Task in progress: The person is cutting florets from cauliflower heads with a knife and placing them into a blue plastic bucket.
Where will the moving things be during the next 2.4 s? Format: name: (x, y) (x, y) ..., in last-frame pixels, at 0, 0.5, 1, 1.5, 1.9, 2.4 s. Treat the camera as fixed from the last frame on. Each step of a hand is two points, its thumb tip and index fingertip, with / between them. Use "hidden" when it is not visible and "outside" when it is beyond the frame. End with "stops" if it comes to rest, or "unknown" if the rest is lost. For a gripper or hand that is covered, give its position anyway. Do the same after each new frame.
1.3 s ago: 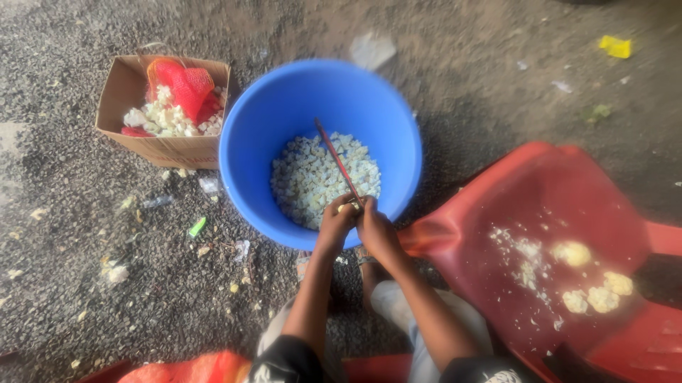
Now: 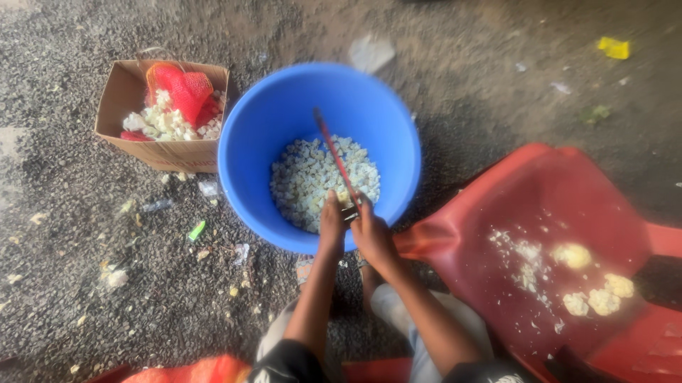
long knife with red and black blade: (339, 165) (337, 169) (351, 167) (356, 161) (440, 181) (534, 251)
left hand: (331, 194)/(348, 203) (345, 194)/(360, 206) (346, 196)/(360, 210) (316, 185)/(315, 187) (408, 214)/(413, 212) (500, 288)/(501, 276)
right hand: (357, 217)/(363, 193) (355, 219)/(363, 197) (360, 217)/(362, 204) (358, 207)/(365, 190) (425, 204)/(423, 196) (557, 233)/(588, 242)

